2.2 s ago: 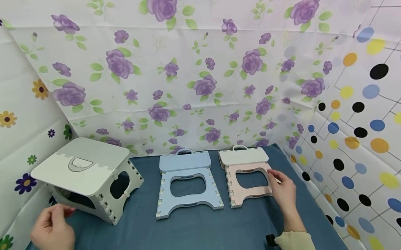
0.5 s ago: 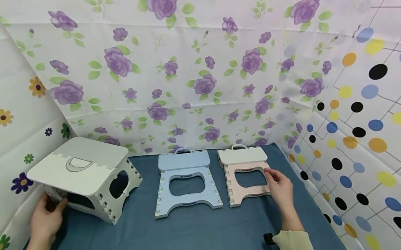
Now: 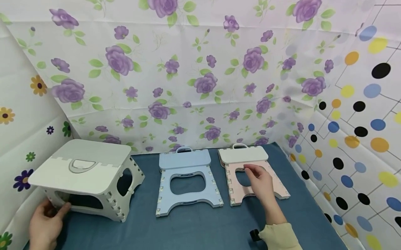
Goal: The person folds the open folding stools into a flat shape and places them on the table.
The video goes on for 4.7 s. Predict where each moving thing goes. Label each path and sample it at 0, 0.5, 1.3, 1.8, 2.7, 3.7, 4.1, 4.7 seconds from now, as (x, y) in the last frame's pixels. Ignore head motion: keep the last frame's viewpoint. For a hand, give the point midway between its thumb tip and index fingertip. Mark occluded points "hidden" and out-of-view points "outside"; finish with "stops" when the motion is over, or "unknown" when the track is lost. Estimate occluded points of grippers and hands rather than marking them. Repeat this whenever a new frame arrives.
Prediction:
left hand: (60, 198) (71, 203) (72, 206) unknown
right hand: (242, 165) (212, 169) (145, 192) (132, 197) stops

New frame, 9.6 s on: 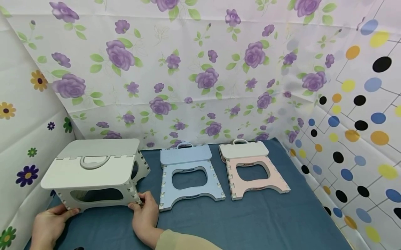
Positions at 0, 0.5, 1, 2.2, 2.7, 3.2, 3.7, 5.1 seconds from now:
left hand: (78, 204) (78, 203) (78, 204) (77, 202) (78, 203) (79, 200) (77, 197) (79, 196)

